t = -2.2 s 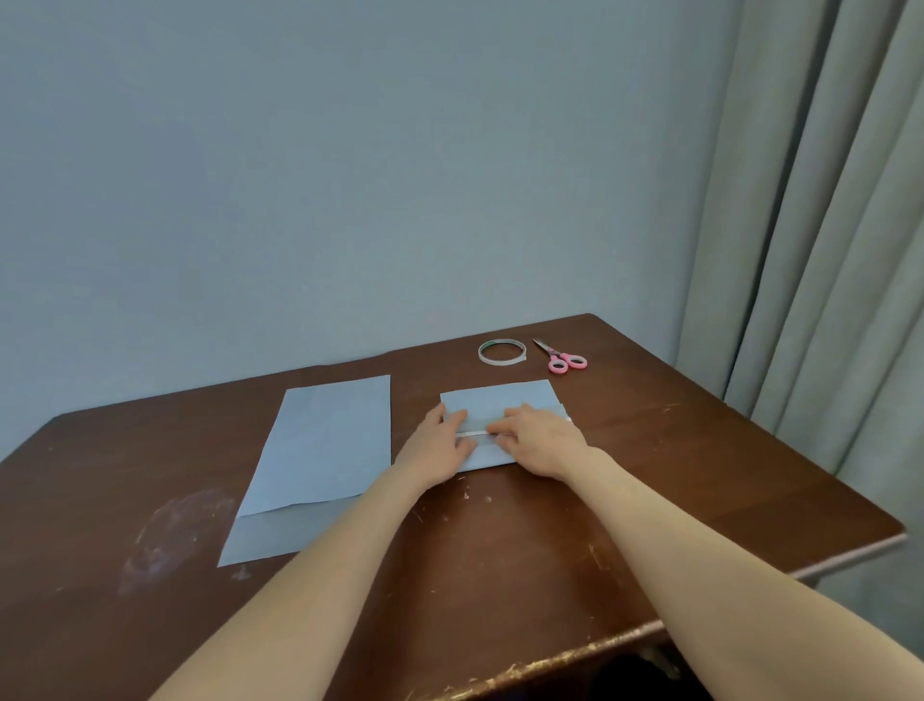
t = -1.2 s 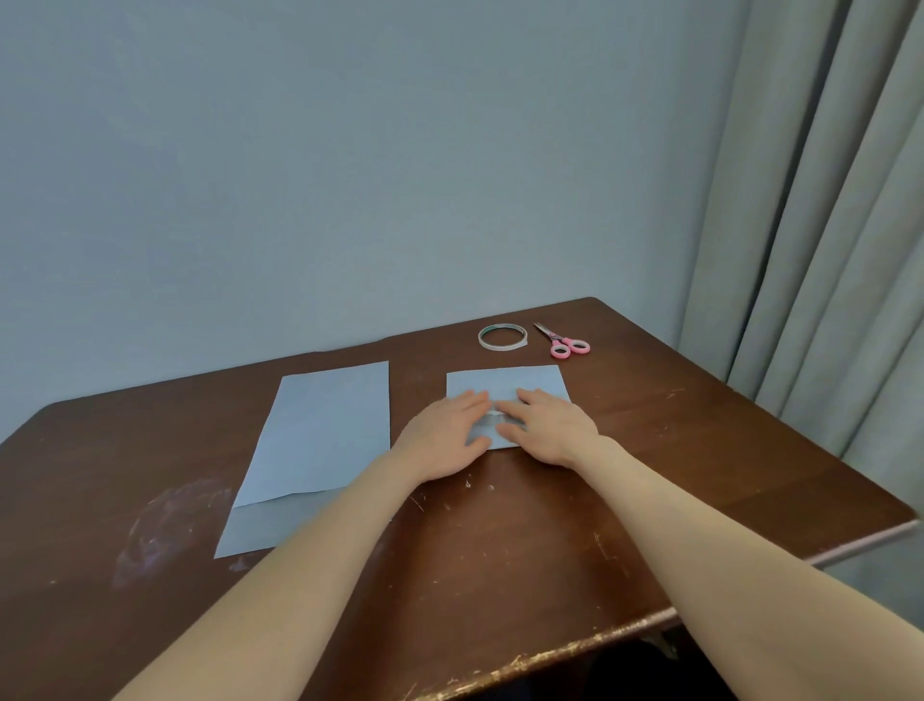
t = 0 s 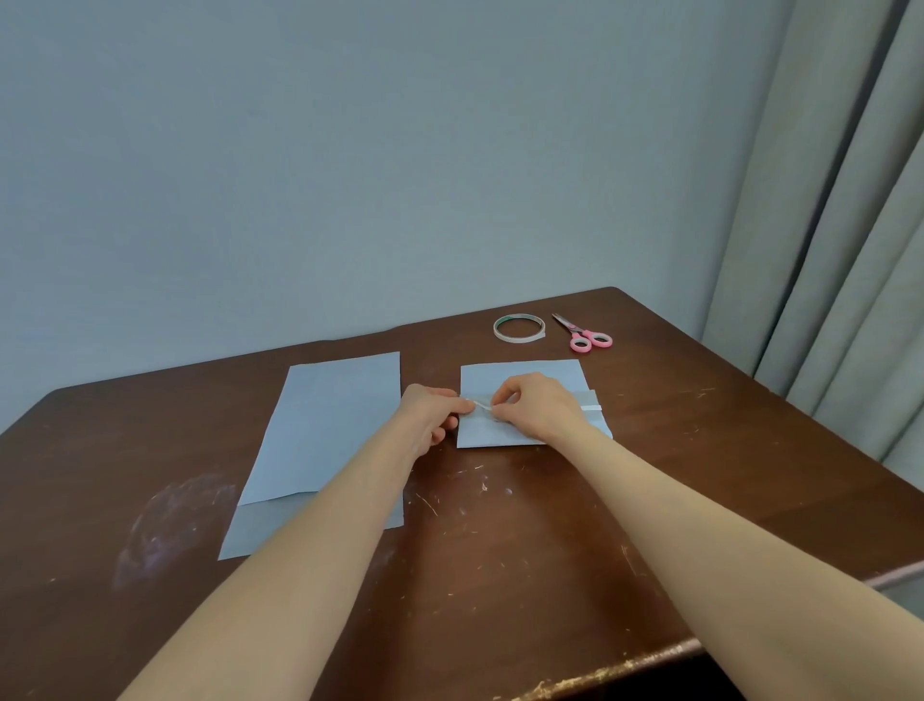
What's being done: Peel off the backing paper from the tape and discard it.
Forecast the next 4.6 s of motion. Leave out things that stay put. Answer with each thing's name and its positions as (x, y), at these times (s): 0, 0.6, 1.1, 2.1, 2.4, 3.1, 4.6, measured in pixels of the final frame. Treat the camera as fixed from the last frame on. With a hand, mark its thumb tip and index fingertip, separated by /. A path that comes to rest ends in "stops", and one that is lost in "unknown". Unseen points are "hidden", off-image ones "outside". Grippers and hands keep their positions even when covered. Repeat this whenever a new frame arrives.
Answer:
white tape backing strip: (488, 408) (485, 410) (567, 410) (565, 412) (565, 411) (483, 405) (693, 325)
right hand: (496, 405)/(492, 406) (496, 409)/(492, 407) (479, 392)/(473, 394) (485, 393)/(475, 403) (483, 391)/(478, 400) (493, 390)/(488, 395) (691, 327)/(676, 328)

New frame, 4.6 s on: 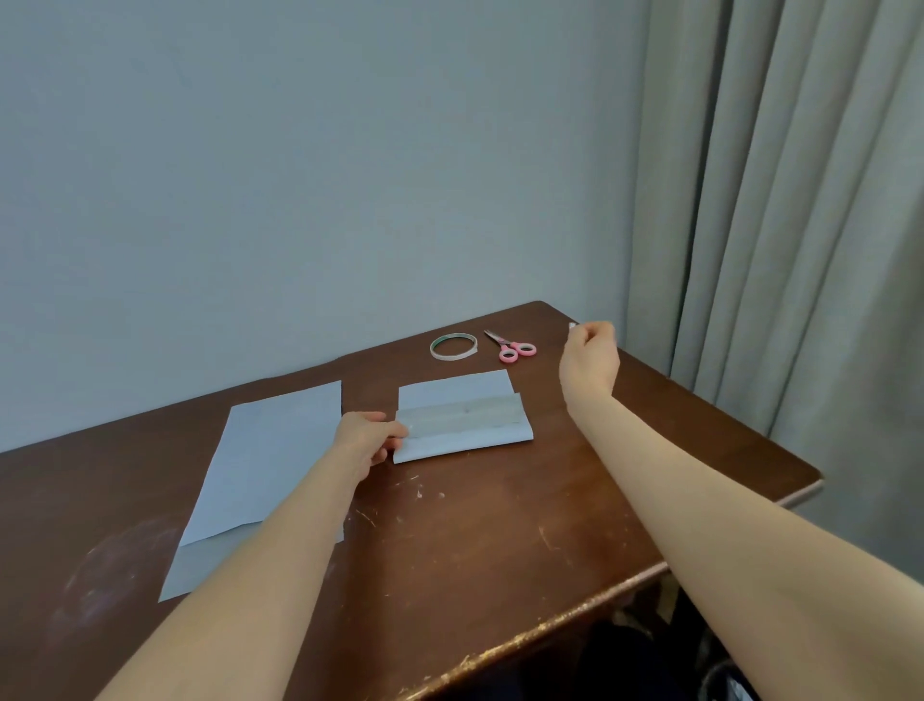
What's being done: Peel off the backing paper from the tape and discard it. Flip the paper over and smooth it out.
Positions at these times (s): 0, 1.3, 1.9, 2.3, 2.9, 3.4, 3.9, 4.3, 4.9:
white tape backing strip: (573, 327) (896, 551) outside hidden hidden hidden hidden hidden hidden
left hand: (407, 434)/(386, 420) (884, 541)/(892, 555) (825, 674)/(817, 662) (836, 662)/(814, 634) (898, 578)/(902, 553) (645, 414)/(663, 395) (390, 423)/(384, 403) (353, 429)/(344, 412) (415, 433)/(428, 393)
right hand: (587, 329)/(576, 331) (888, 525)/(878, 551) outside (866, 696)/(852, 696) (922, 536)/(914, 540) (706, 369)/(722, 363) (527, 418)/(525, 383) (503, 424)/(496, 377) (515, 404)/(505, 373)

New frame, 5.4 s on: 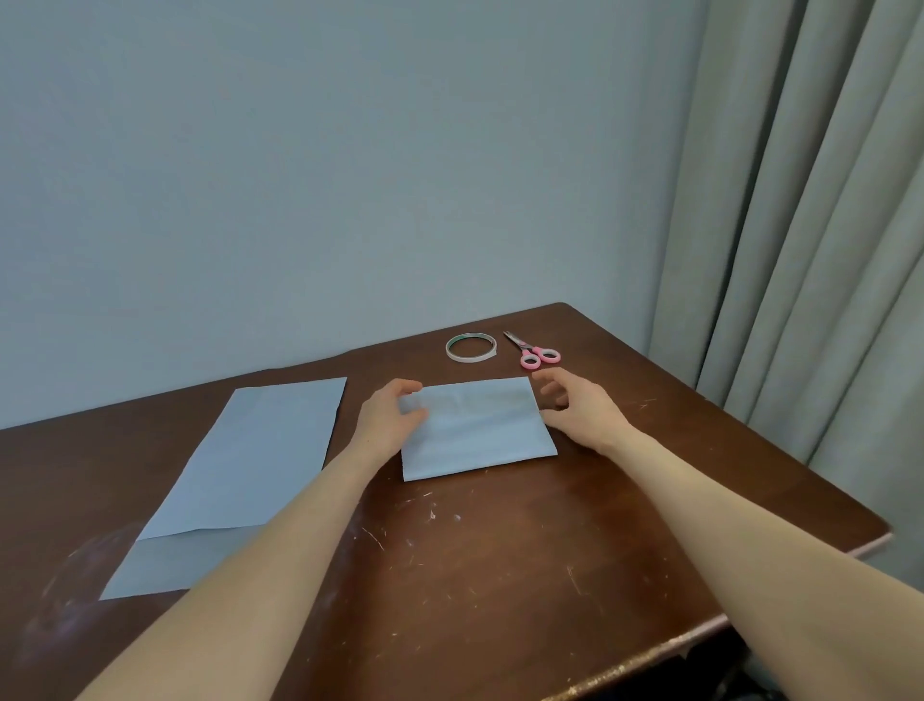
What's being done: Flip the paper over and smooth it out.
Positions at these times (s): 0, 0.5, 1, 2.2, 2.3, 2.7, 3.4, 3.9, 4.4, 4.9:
left hand: (420, 405)/(418, 382) (420, 397)/(406, 373) (423, 407)/(391, 377) (417, 412)/(388, 386) (416, 412)/(389, 386) (420, 414)/(388, 388) (407, 400)/(413, 366) (472, 424)/(456, 391) (469, 424)/(442, 393) (476, 418)/(457, 387)
right hand: (535, 409)/(532, 377) (518, 393)/(528, 390) (522, 383)/(529, 396) (523, 377)/(523, 392) (524, 378)/(525, 393) stops

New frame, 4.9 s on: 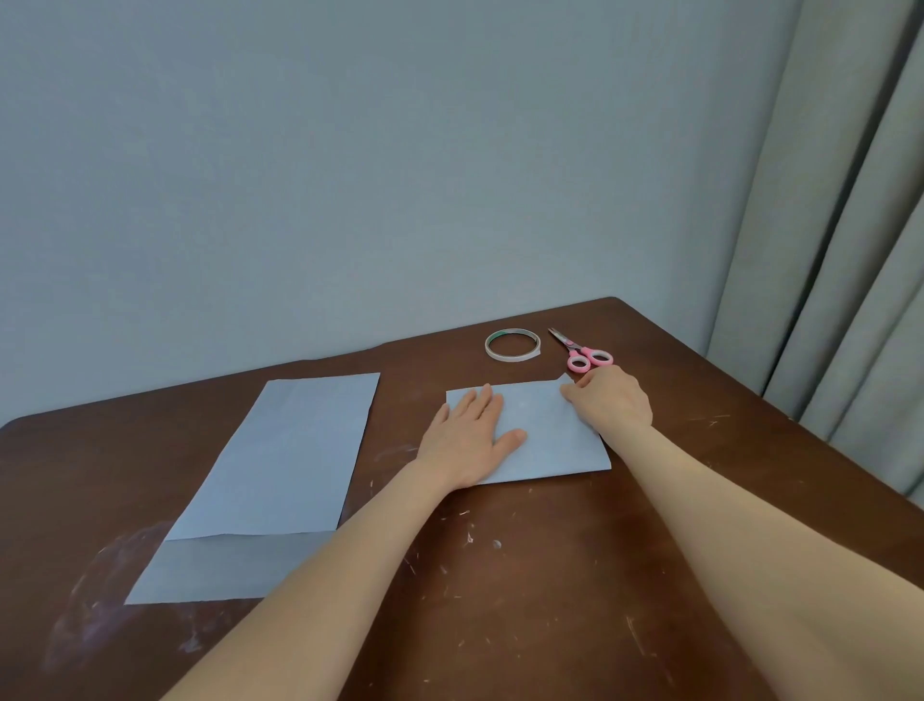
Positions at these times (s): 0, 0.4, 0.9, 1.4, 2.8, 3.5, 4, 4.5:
left hand: (519, 428)/(498, 391) (500, 422)/(469, 388) (490, 411)/(469, 372) (516, 442)/(496, 401) (475, 435)/(472, 408) (468, 422)/(470, 390) (469, 428)/(469, 404) (468, 429)/(470, 407)
right hand: (571, 385)/(580, 399) (569, 388)/(591, 396) (587, 363)/(579, 359) (522, 424)/(534, 393) (520, 424)/(541, 394) (481, 409)/(469, 380) (509, 417)/(520, 392) (555, 412)/(574, 397)

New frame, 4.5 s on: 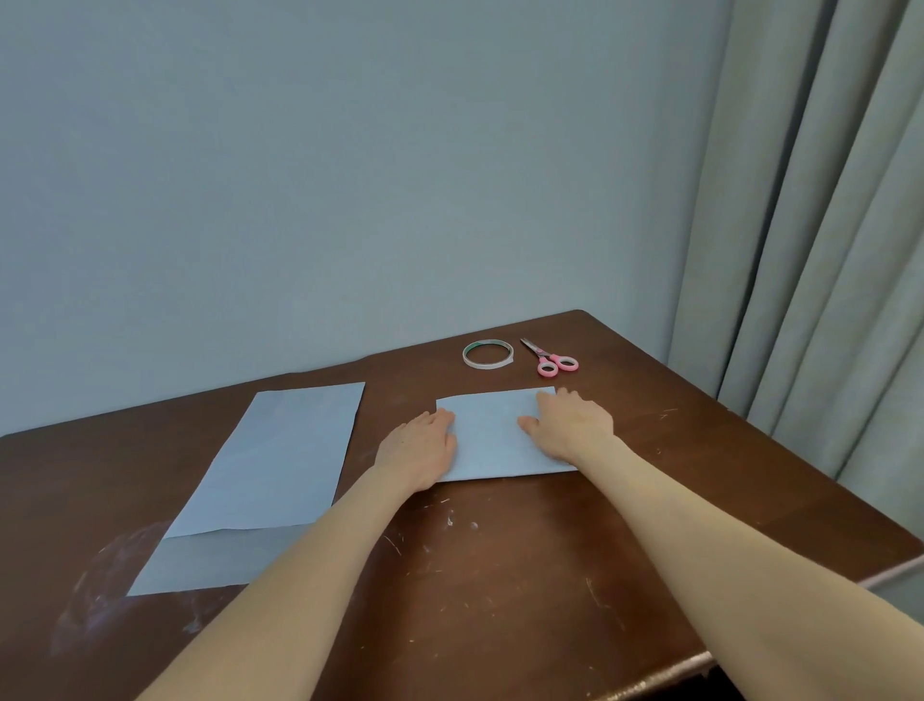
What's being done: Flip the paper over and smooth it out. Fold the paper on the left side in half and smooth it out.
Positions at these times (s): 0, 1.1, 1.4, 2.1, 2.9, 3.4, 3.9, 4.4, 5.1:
pale blue paper envelope: (504, 432) (504, 432) (504, 432) (503, 430) (440, 384) (374, 346) (265, 406) (255, 407) (254, 412)
pale blue paper envelope: (270, 474) (270, 474) (270, 474) (270, 474) (283, 471) (400, 453) (400, 456) (400, 456) (466, 481)
left hand: (447, 427)/(449, 409) (452, 426)/(455, 404) (453, 429)/(456, 405) (483, 416)/(468, 414) (291, 435)/(301, 409) (344, 394)/(337, 405) (276, 413)/(277, 400) (259, 415)/(259, 404) (433, 449)/(432, 414)
right hand: (525, 410)/(543, 397) (525, 417)/(540, 398) (522, 419)/(547, 400) (521, 431)/(537, 404) (475, 394)/(478, 382) (406, 356)/(408, 345) (315, 394)/(326, 382) (333, 392)/(319, 393) (455, 439)/(447, 414)

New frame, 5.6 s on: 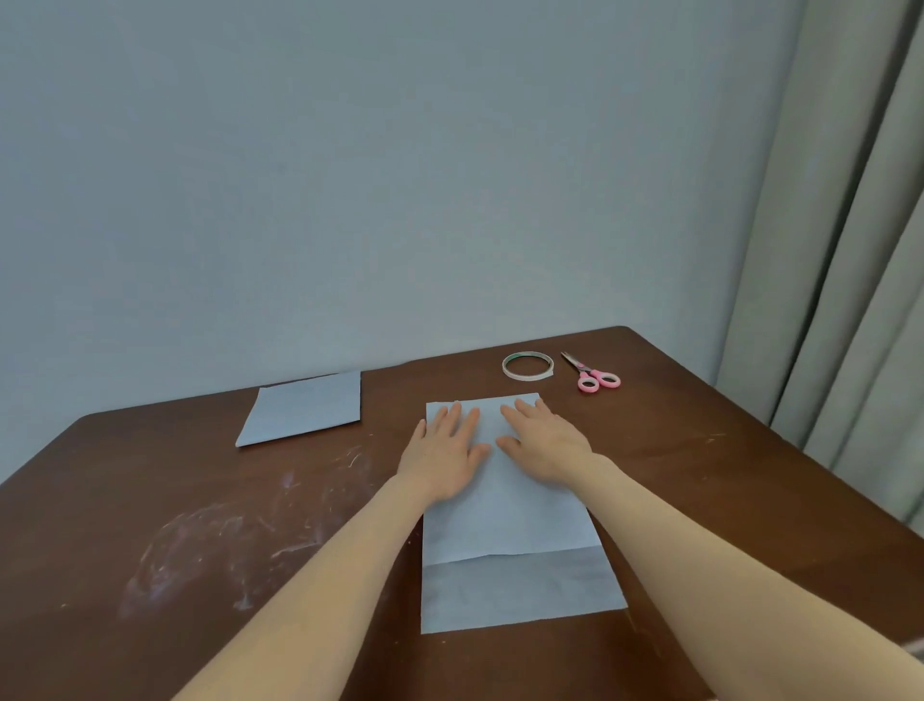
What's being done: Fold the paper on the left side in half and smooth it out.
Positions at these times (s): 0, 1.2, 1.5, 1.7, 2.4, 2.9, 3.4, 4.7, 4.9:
pale blue paper envelope: (504, 499) (490, 485) (512, 514) (511, 511) (505, 454) stops
left hand: (483, 440)/(473, 405) (469, 476)/(484, 450) (483, 564)/(504, 520) (477, 567)/(491, 545) (412, 396)/(457, 437) (444, 474)/(417, 446) (438, 469)/(416, 431) (425, 459)/(423, 426) (490, 446)/(494, 408)
right hand: (501, 434)/(505, 401) (516, 464)/(502, 449) (540, 488)/(525, 469) (546, 487)/(527, 476) (558, 442)/(591, 460) (567, 450)/(575, 459) (541, 426)/(551, 427) (545, 428)/(555, 442) (541, 426)/(553, 437)

